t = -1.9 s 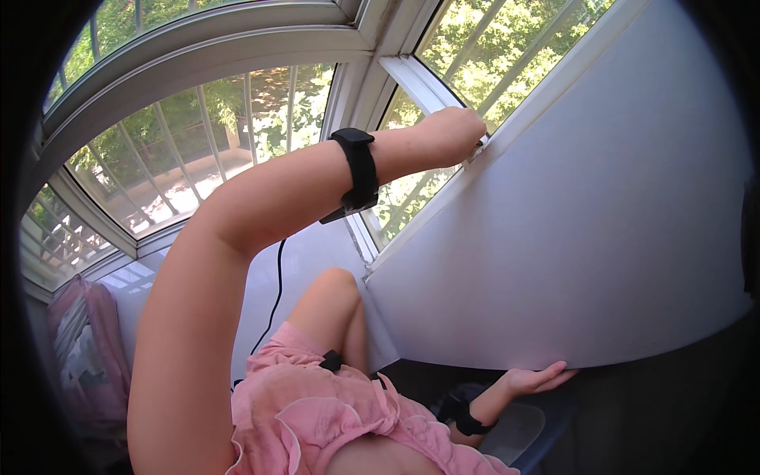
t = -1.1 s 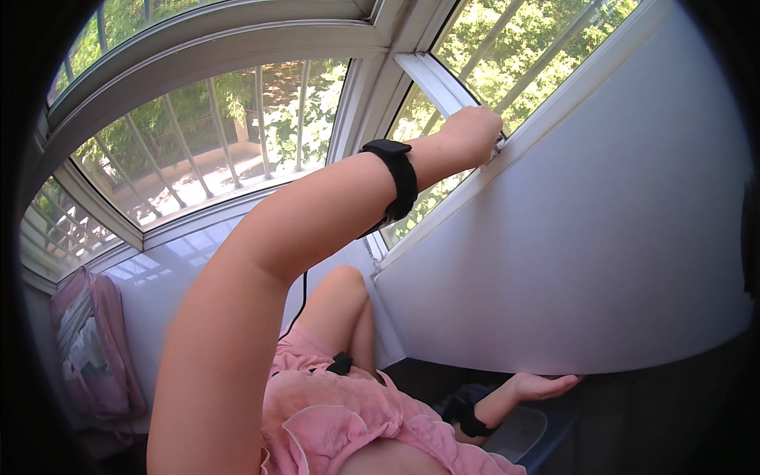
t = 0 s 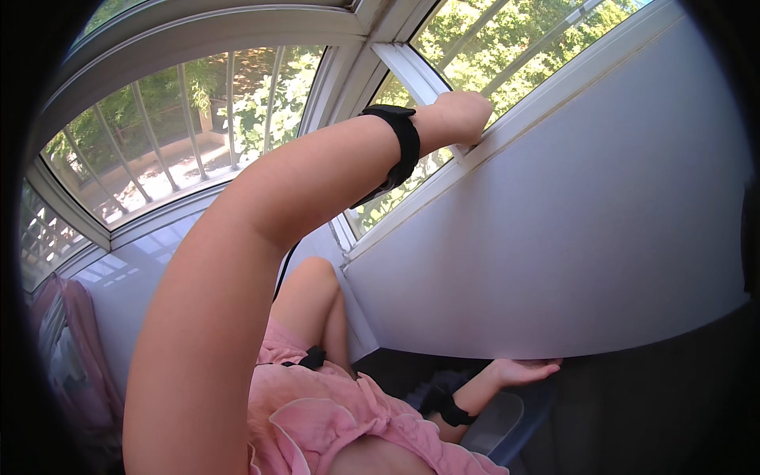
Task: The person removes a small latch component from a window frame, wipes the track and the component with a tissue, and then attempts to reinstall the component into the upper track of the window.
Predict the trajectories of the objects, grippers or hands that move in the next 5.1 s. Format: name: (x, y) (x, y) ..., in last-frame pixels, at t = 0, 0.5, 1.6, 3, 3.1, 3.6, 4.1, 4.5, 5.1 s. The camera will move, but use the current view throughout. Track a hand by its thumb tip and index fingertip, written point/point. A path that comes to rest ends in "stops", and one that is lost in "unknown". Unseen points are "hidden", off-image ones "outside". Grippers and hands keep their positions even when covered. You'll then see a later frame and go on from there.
crumpled white tissue: hidden hidden hidden (447, 105) (444, 102) (478, 151) (478, 151) (472, 146) (473, 141)
left hand: (465, 137)/(461, 129) (443, 112)/(444, 111) (466, 140)/(464, 139) (447, 107)/(449, 103) (443, 105)/(445, 98) (469, 151)/(474, 146) (467, 143)/(478, 142) (460, 141)/(473, 140) (460, 140)/(468, 135)
right hand: (556, 371)/(564, 342) (549, 371)/(555, 342) (555, 364)/(557, 338) (532, 352)/(549, 351) (532, 353)/(547, 351) (537, 365)/(550, 368) (539, 353)/(554, 349) stops

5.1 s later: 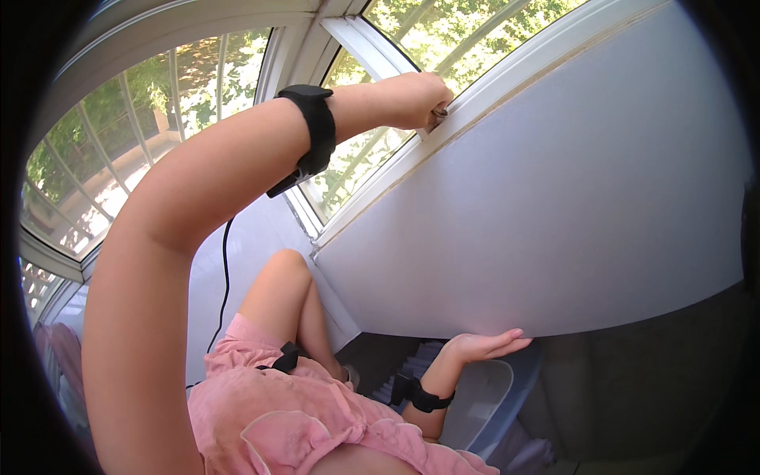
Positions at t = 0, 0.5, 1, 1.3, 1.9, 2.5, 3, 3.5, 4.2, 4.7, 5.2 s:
left hand: (423, 116)/(431, 110) (417, 120)/(418, 117) (423, 117)/(427, 117) (419, 115)/(423, 116) (422, 123)/(421, 120) (424, 103)/(420, 98) (418, 118)/(411, 112) (413, 112)/(410, 110) (413, 110)/(421, 114) (412, 108)/(415, 109) (418, 109)/(415, 103)

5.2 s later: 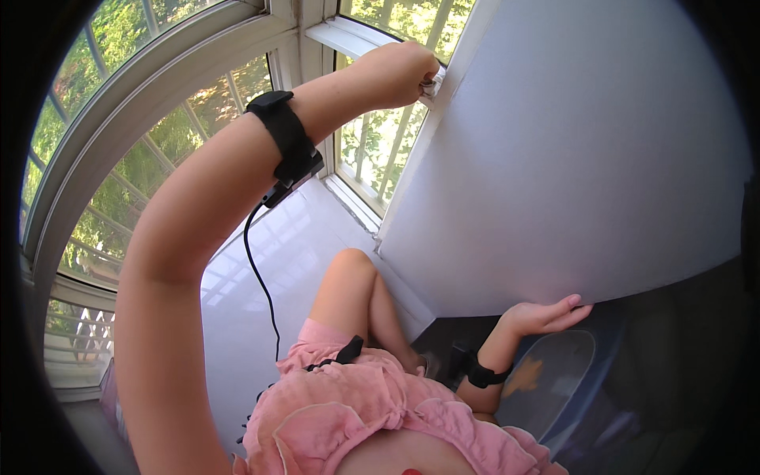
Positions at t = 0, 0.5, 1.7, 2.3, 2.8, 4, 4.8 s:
crumpled white tissue: (429, 87) (411, 57) (437, 73) (441, 74) (351, 31) hidden (372, 29)
left hand: (419, 82)/(414, 77) (399, 68)/(398, 67) (415, 72)/(416, 70) (426, 77)/(424, 70) (352, 38)/(341, 35) (404, 73)/(406, 72) (374, 38)/(367, 37)

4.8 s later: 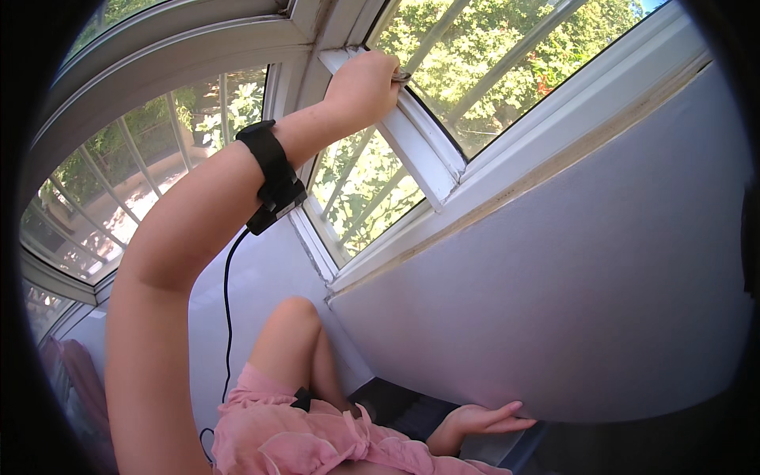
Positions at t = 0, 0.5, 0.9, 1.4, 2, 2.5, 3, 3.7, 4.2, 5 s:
crumpled white tissue: (400, 78) (456, 139) (471, 155) (365, 60) (419, 103) (325, 211) (287, 425) hidden (116, 348) (240, 362)
left hand: (399, 90)/(391, 85) (447, 146)/(442, 140) (459, 164)/(452, 158) (373, 68)/(363, 66) (408, 112)/(404, 105) (339, 212)/(342, 209) (283, 428)/(288, 408) unknown
right hand: (521, 405)/(546, 401) (525, 402)/(545, 397) (526, 395)/(544, 391) (517, 399)/(539, 398) (518, 397)/(538, 397) (486, 410)/(518, 408) (328, 443)/(325, 420) (234, 385)/(223, 377) (242, 365)/(230, 359) (241, 374)/(246, 356)

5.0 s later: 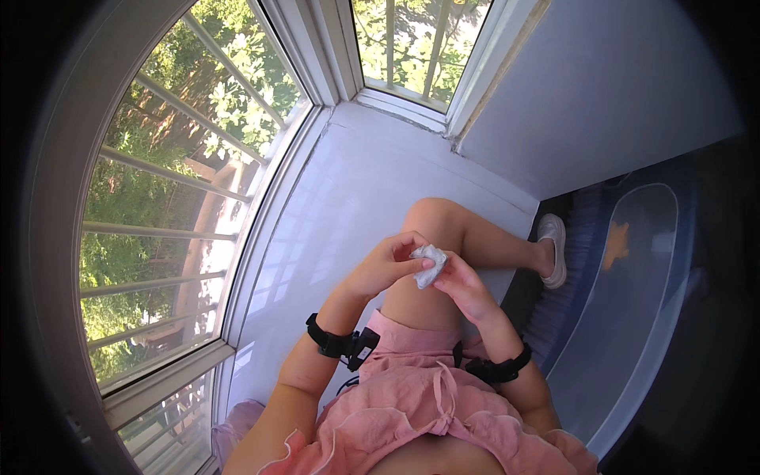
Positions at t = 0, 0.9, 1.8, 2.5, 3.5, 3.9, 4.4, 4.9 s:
crumpled white tissue: (427, 265) (427, 286) (503, 282) (481, 310) (473, 301) (472, 312) (466, 320) (423, 308)
left hand: (432, 267)/(432, 258) (430, 283)/(427, 278) (492, 281)/(494, 262) (463, 304)/(461, 300) (464, 310)/(471, 299) (451, 327)/(464, 317) (460, 328)/(468, 310) (422, 311)/(425, 299)
right hand: (436, 278)/(428, 255) (436, 300)/(443, 282) (514, 287)/(507, 279) (508, 308)/(503, 305) (486, 298)/(481, 293) (484, 310)/(481, 302) (479, 325)/(473, 315) (478, 295)/(486, 285)

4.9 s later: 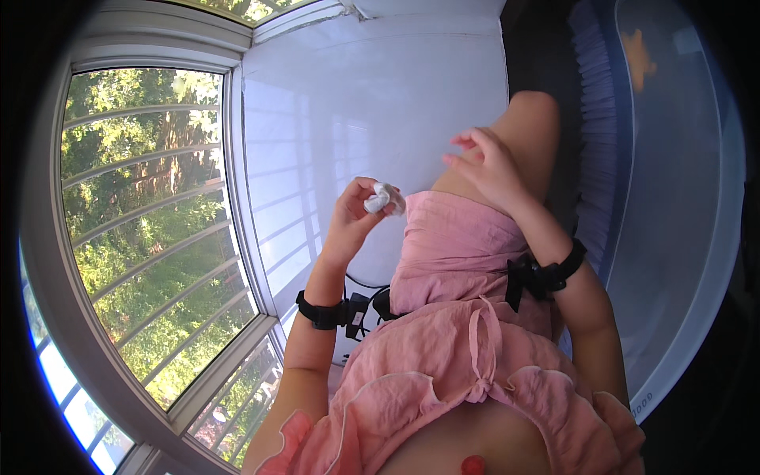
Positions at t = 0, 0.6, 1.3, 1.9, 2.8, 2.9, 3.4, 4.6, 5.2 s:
crumpled white tissue: (385, 199) (328, 140) (399, 150) (472, 51) (406, 64) (446, 58) (454, 73) (389, 190) (445, 119)
left hand: (386, 204)/(381, 188) (327, 144)/(319, 145) (402, 151)/(390, 156) (477, 58)/(464, 59) (404, 66)/(395, 69) (444, 64)/(437, 63) (454, 73)/(453, 75) (392, 190)/(384, 197) (448, 125)/(438, 127)
right hand: (452, 157)/(459, 140) (503, 109)/(510, 112) (514, 102)/(518, 105) (518, 104)/(529, 100) (521, 102)/(533, 98) (522, 102)/(535, 98) (529, 102)/(539, 100) (543, 92)/(552, 89) (536, 95)/(546, 94)

